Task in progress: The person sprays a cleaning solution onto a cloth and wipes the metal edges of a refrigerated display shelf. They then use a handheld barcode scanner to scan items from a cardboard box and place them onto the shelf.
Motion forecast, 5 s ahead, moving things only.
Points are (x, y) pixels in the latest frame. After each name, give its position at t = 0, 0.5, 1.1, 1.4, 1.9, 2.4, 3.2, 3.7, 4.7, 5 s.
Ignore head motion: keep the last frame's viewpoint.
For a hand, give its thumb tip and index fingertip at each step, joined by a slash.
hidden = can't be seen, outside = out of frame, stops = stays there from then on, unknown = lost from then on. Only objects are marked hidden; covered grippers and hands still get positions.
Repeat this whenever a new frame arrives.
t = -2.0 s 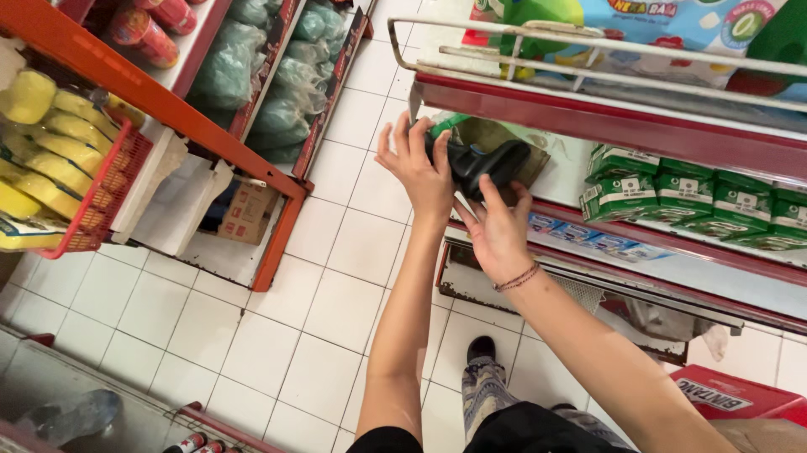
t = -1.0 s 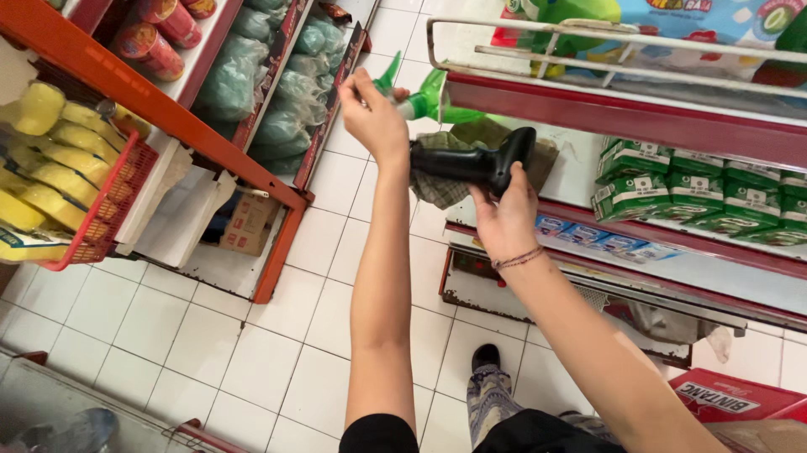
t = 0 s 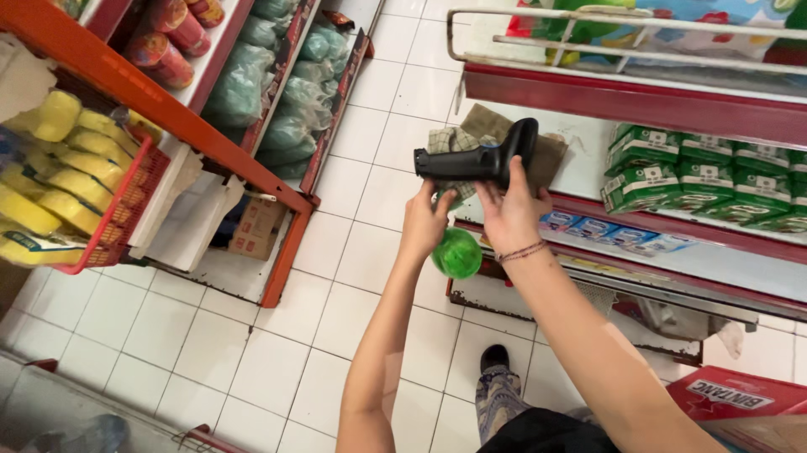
green spray bottle: (456, 252) (455, 244) (441, 234) (442, 256) (538, 280) outside outside outside outside hidden
black barcode scanner: (487, 161) (492, 151) (487, 153) (466, 148) stops
left hand: (452, 192)/(444, 185) (461, 176)/(455, 165) (431, 200)/(429, 183) (433, 225)/(437, 218) (554, 271)/(569, 239) outside unknown
right hand: (515, 163)/(538, 184) (509, 162)/(535, 183) (498, 170)/(545, 186) (498, 194)/(532, 198) (503, 331)/(535, 251) (660, 304)/outside (652, 216)/outside outside outside outside

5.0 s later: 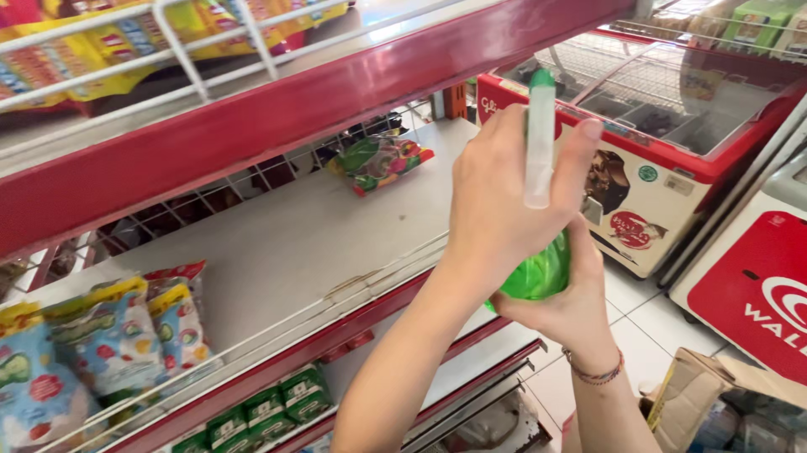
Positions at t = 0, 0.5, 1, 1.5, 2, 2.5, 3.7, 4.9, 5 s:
green spray bottle: (538, 264) (579, 342) (521, 414) outside outside outside outside (538, 438) (525, 437)
left hand: (595, 128)/(545, 149) (622, 251)/(581, 246) (533, 327)/(509, 326) (327, 451)/(310, 441) outside outside outside (548, 411)/(527, 372) outside/(505, 395)
right hand: (493, 290)/(537, 212) (540, 374)/(569, 309) (507, 446)/(522, 366) outside outside outside outside outside/(541, 416) outside/(527, 418)

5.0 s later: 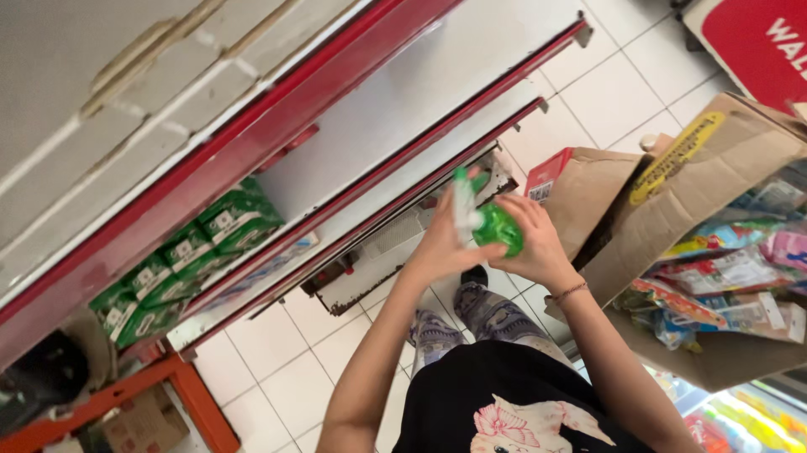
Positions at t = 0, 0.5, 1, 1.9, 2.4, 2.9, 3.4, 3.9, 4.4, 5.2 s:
green spray bottle: (493, 228) (403, 205) (377, 193) (369, 185) stops
black barcode scanner: (40, 381) (40, 381) (40, 381) (40, 381) (40, 381) (40, 381) (87, 374) (140, 435) (377, 341) (732, 186)
olive cleaning cloth: (91, 352) (91, 352) (91, 352) (91, 352) (91, 352) (91, 352) (92, 349) (69, 397) (458, 321) outside
checked cloth: outside outside outside outside outside outside (32, 392) (165, 424) (427, 381) hidden
green and white carton: (126, 320) (126, 320) (126, 320) (126, 320) (104, 327) (81, 349) stops
left hand: (499, 252)/(474, 178) (380, 257)/(387, 247) (388, 202)/(397, 205) (221, 332)/(160, 331) (216, 337)/(147, 330) (112, 404)/(51, 382) (113, 388)/(84, 380) (193, 430)/(167, 421) (393, 371)/(376, 332) (719, 220)/(739, 181)
right hand: (492, 258)/(497, 200) (452, 241)/(440, 206) (435, 265)/(424, 236) (282, 336)/(261, 323) (249, 346)/(225, 333) (176, 388)/(147, 368) (147, 364)/(137, 359) (164, 401)/(131, 401) (485, 344)/(502, 359) (798, 439)/outside

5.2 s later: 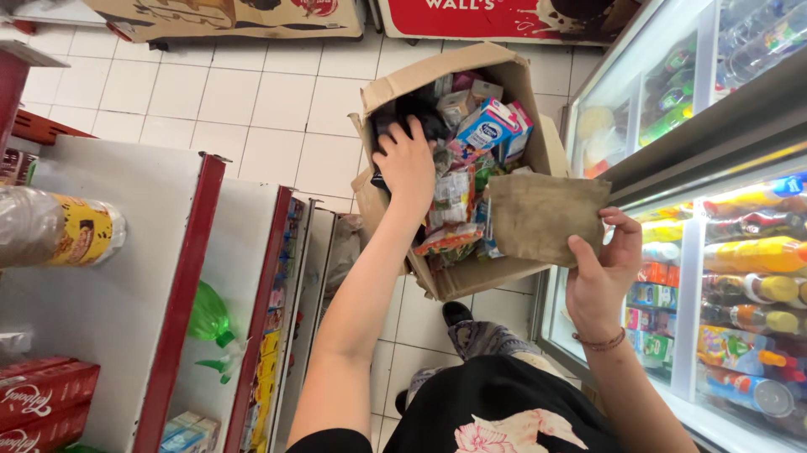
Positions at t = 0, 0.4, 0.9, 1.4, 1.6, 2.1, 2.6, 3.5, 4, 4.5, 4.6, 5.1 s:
olive cleaning cloth: (546, 219) (536, 196) (444, 231) (234, 437) outside hidden hidden hidden hidden hidden hidden hidden
left hand: (433, 144)/(409, 116) (434, 159)/(424, 127) (426, 244)/(397, 188) (251, 445)/(184, 380) outside unknown
right hand: (572, 241)/(608, 222) (555, 226)/(615, 185) (467, 249)/(452, 200) (299, 320)/(272, 304) outside unknown

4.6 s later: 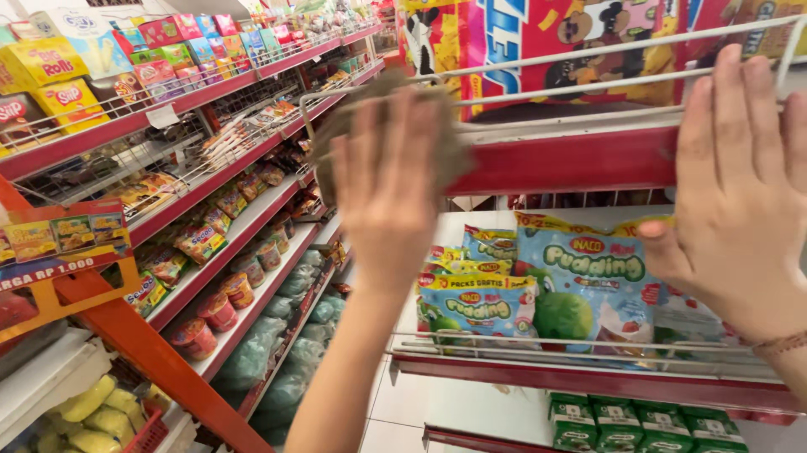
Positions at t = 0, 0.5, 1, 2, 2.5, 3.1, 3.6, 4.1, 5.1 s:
olive cleaning cloth: (391, 141) (713, 105) (645, 166) outside outside outside outside outside (547, 146)
left hand: (432, 155)/(442, 100) (723, 153)/(800, 89) (684, 208)/(726, 172) outside outside outside outside outside (557, 192)/(602, 148)
right hand: (645, 204)/(706, 87) outside outside outside outside outside outside outside outside

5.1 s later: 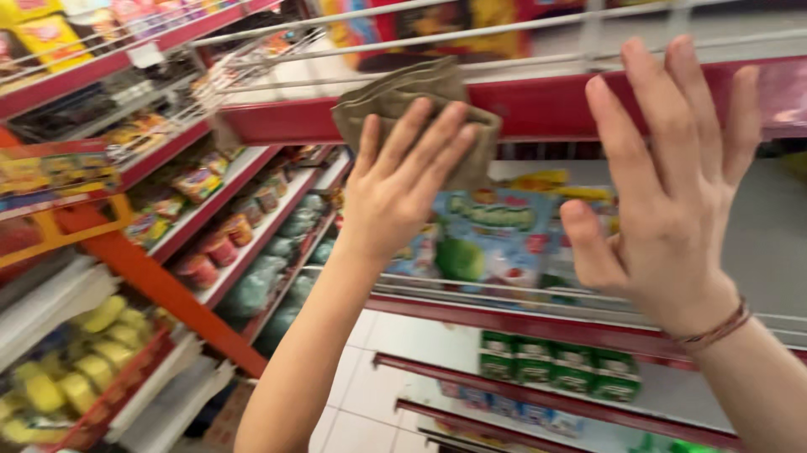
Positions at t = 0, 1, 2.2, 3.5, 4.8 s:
olive cleaning cloth: (416, 120) (336, 155) (464, 144) outside outside
left hand: (431, 163)/(463, 123) (347, 181)/(356, 142) (473, 195)/(485, 106) outside outside
right hand: (570, 191)/(600, 86) (575, 158)/(572, 163) (595, 162)/(633, 132) outside outside

